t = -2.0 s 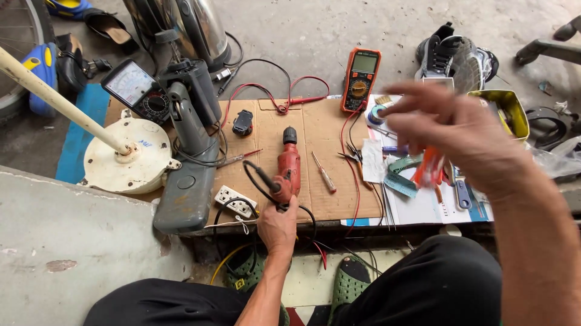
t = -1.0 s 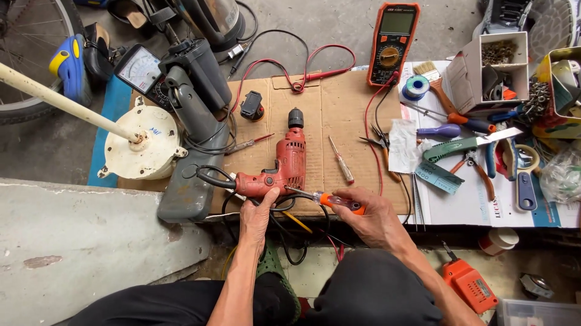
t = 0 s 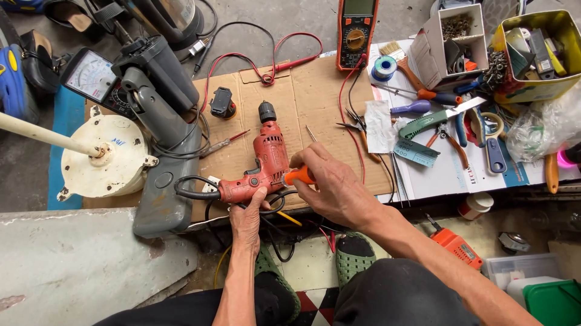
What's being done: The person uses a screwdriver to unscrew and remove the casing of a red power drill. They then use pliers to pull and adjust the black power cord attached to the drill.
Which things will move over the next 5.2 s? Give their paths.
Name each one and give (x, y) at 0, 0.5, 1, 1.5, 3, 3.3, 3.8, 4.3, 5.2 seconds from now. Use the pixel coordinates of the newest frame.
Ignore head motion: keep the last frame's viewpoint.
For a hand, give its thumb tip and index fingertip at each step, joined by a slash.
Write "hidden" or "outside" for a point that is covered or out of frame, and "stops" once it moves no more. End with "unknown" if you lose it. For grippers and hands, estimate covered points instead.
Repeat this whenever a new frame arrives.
orange-handled screwdriver: (295, 177) (298, 176) (296, 177) (294, 174) (295, 176) (291, 177) (295, 168) (298, 175) (315, 170)
left hand: (265, 190)/(259, 193) (265, 193)/(256, 193) (264, 191)/(256, 192) (266, 192)/(258, 193) (270, 192)/(261, 188) (270, 192)/(263, 189) (272, 191)/(265, 189) (270, 191)/(264, 190) (274, 186)/(271, 188)
right hand: (295, 183)/(291, 167) (292, 177)/(303, 165) (288, 193)/(291, 165) (291, 180)/(290, 164) (289, 174)/(305, 170) (309, 181)/(296, 170) (308, 176)/(300, 151) (307, 143)/(304, 155) (312, 173)/(319, 160)

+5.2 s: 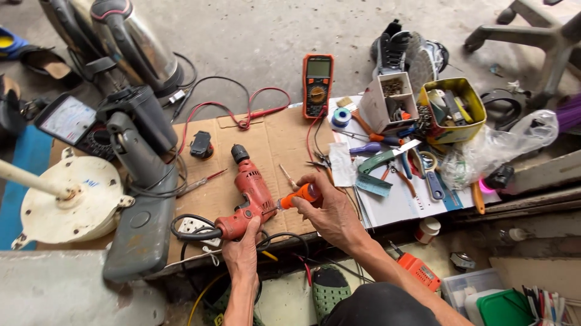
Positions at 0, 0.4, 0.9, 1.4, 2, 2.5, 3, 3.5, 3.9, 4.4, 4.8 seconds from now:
red power drill: (254, 195) (265, 186) (276, 199) stops
orange-handled screwdriver: (294, 198) (342, 195) (306, 203) stops
metal tweezers: (361, 206) (361, 203) (361, 201) (363, 181) (289, 210) (290, 211) (287, 213) (292, 214) (291, 217) (292, 210) (299, 205)
left hand: (255, 218)/(251, 221) (278, 224)/(258, 207) (295, 247)/(290, 232) (298, 255)/(291, 234) (285, 242)/(281, 232) (290, 244)/(282, 231) stops
right hand: (293, 200)/(298, 189) (354, 201)/(361, 196) (361, 206)/(368, 203) (366, 188)/(369, 185) (284, 218)/(281, 214) (285, 219)/(282, 217) (281, 221)/(279, 219) (285, 220)/(285, 218) (285, 222)/(283, 218) (286, 218)/(285, 215) (292, 210)/(291, 209)

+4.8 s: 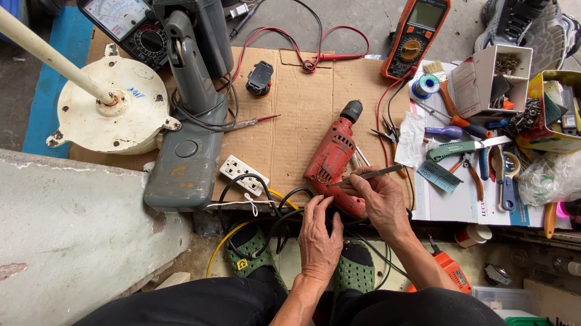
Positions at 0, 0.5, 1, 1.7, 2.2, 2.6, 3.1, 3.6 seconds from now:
metal tweezers: (368, 175) (374, 176) (352, 200) (348, 206) (297, 181) (326, 156) (360, 162) (379, 174)
left hand: (336, 215)/(332, 198) (335, 215)/(332, 198) (334, 213)/(332, 198) (333, 213)/(330, 198) (315, 205)/(314, 195) (314, 205)/(309, 190) (322, 195)/(316, 180) (342, 198)/(332, 177)
right hand: (353, 177)/(350, 176) (361, 175)/(359, 175) (340, 198)/(343, 189) (336, 200)/(336, 192) (319, 188)/(314, 186) (320, 174)/(332, 171) (342, 170)/(344, 172) (358, 181)/(356, 181)

